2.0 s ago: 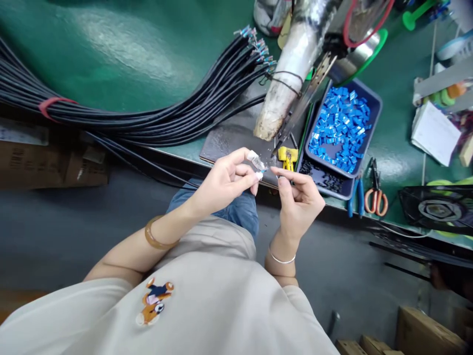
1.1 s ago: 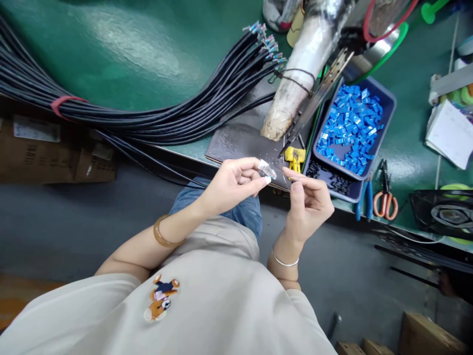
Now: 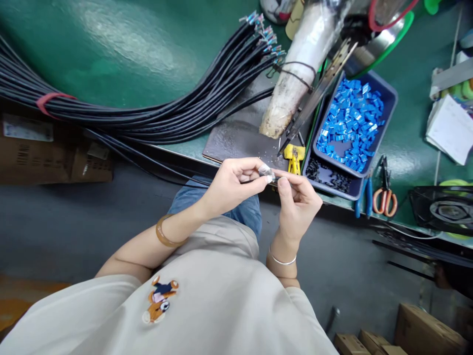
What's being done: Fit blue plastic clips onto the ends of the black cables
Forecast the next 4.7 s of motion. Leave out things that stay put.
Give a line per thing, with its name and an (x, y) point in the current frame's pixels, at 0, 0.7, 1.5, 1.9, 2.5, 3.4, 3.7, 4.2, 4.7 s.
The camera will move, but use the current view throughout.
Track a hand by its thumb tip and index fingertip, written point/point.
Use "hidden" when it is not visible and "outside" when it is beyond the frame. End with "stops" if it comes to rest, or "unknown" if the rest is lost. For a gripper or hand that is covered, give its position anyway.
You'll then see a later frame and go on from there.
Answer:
black cable: (181, 175) (181, 176) (191, 183) (175, 174) (174, 176) (185, 175) stops
blue plastic clip: hidden hidden hidden hidden (314, 175) (277, 172) (277, 172) (283, 167) (277, 171)
thin solder wire: hidden hidden (324, 155) (343, 113) (305, 178) hidden hidden (279, 159) (280, 162)
left hand: (272, 180)/(266, 183) (267, 188)/(262, 172) (260, 233)/(264, 245) (249, 180)/(248, 179) (272, 172)/(267, 174) (272, 187)/(271, 184) (272, 188)/(271, 186) (273, 180)/(265, 182) (272, 173)/(265, 173)
right hand: (280, 178)/(276, 174) (278, 182)/(279, 178) (332, 198)/(336, 202) (353, 142)/(350, 142) (313, 178)/(320, 183) (277, 182)/(278, 179) stops

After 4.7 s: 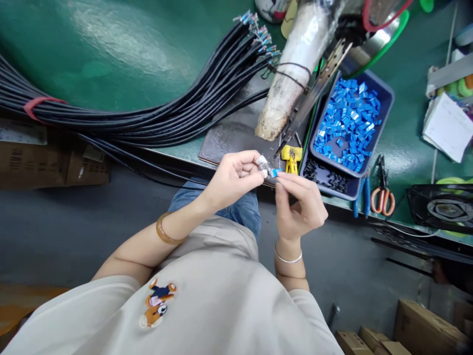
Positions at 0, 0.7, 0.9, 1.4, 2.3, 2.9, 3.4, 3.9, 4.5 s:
blue plastic clip: (274, 174) (276, 160) (277, 159) (275, 159) (273, 167) (270, 169) (278, 161) (275, 163) (270, 172)
left hand: (269, 175)/(262, 176) (269, 164)/(265, 172) (270, 164)/(264, 170) (267, 165)/(263, 170) (269, 169)/(260, 175) (264, 174)/(257, 180) (265, 165)/(263, 171) (265, 164)/(261, 172) (262, 173)/(259, 179)
right hand: (276, 185)/(276, 182) (278, 177)/(279, 182) (279, 175)/(279, 179) (278, 175)/(279, 180) (274, 180)/(275, 182) (273, 182)/(273, 180) (276, 174)/(277, 174) stops

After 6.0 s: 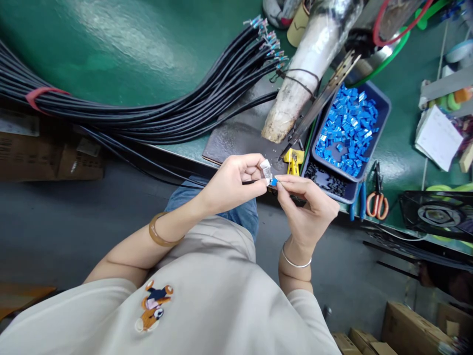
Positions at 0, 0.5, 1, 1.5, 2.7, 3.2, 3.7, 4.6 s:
black cable: (179, 177) (182, 174) (184, 172) (186, 169) (186, 170) (187, 167) (188, 167) (181, 184)
blue plastic clip: (274, 182) (275, 176) (280, 169) (282, 168) (279, 166) (282, 162) (280, 163) (283, 233)
left hand: (269, 185)/(264, 183) (271, 177)/(266, 179) (272, 174)/(269, 175) (273, 174)/(266, 175) (273, 169)/(268, 172) (274, 166)/(269, 169) (273, 165)/(268, 170) (257, 235)/(260, 247)
right hand: (279, 187)/(278, 187) (279, 182)/(279, 182) (281, 177)/(280, 180) (282, 175)/(281, 177) (281, 176)/(280, 179) (281, 173)/(280, 175) (279, 176)/(280, 177) (312, 206)/(318, 208)

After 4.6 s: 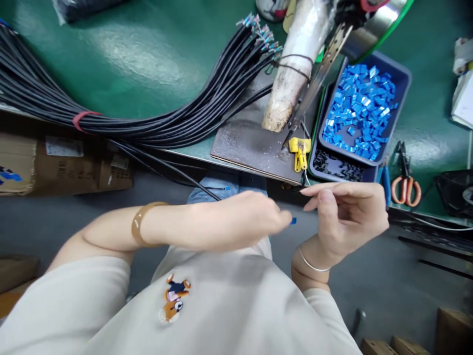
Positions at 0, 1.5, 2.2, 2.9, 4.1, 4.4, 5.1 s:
black cable: (192, 180) (193, 180) (188, 179) (192, 178) (195, 172) (194, 171) (186, 174)
blue plastic clip: (293, 221) (288, 165) (284, 167) (283, 164) (286, 149) (288, 149) (286, 166)
thin solder wire: (307, 177) (297, 147) (295, 156) (295, 143) (286, 157) (286, 155) (295, 144)
left hand: (266, 224)/(270, 235) (275, 173)/(269, 177) (281, 170)/(268, 181) (279, 168)/(276, 173) (277, 151)/(270, 158) (279, 151)/(273, 157) (275, 171)/(267, 177)
right hand: (319, 190)/(326, 192) (282, 175)/(282, 178) (301, 178)/(309, 177) (287, 171)/(287, 169) (288, 163)/(293, 168) (288, 162)/(291, 165) (297, 169)/(300, 167)

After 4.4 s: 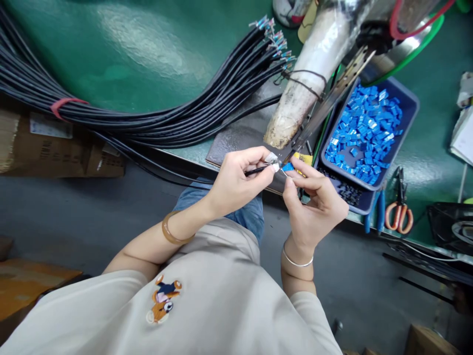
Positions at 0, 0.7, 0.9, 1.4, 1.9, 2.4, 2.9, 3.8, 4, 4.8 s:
blue plastic clip: (288, 168) (284, 186) (285, 186) (284, 186) (282, 189) (280, 192) (281, 189) (287, 168) (288, 169) (281, 178)
thin solder wire: (285, 174) (296, 164) (301, 172) (296, 171) (296, 166) (300, 171) (302, 179) (286, 176) (284, 174) (301, 158)
left hand: (279, 169)/(272, 174) (272, 188)/(263, 194) (271, 192)/(268, 200) (268, 191)/(261, 196) (269, 200)/(271, 206) (268, 190)/(262, 195) (274, 188)/(265, 193) (277, 169)/(268, 173) (277, 169)/(268, 172) (266, 180)/(278, 178)
right hand: (287, 181)/(289, 185) (295, 189)/(298, 189) (306, 195)/(308, 190) (293, 194)/(289, 192) (278, 194)/(277, 199) (279, 200)/(275, 187) (307, 199)/(316, 196) (286, 181)/(289, 185) (285, 183)/(286, 187) (284, 183)/(284, 186)

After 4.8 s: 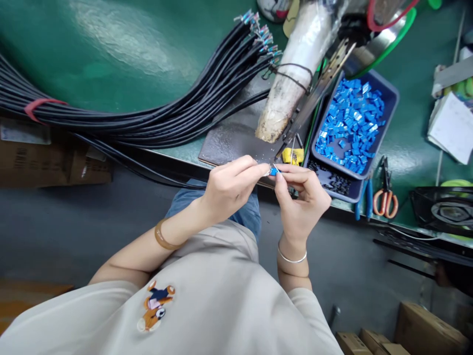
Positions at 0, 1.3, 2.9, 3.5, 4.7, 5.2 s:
black cable: (177, 183) (177, 179) (169, 195) hidden hidden hidden
black cable: (248, 102) (248, 102) (180, 135) (167, 183) (174, 180) (172, 182)
blue plastic clip: (274, 172) (279, 164) (204, 197) hidden hidden hidden
thin solder wire: (293, 151) (277, 166) (347, 145) hidden (274, 156) (271, 158)
left hand: (260, 175)/(271, 172) (262, 168)/(271, 163) (200, 106)/(194, 110) (252, 227)/(255, 224) (267, 183)/(263, 186) (262, 177)/(254, 179)
right hand: (278, 176)/(278, 179) (281, 173)/(278, 176) (352, 193)/(347, 194) unknown

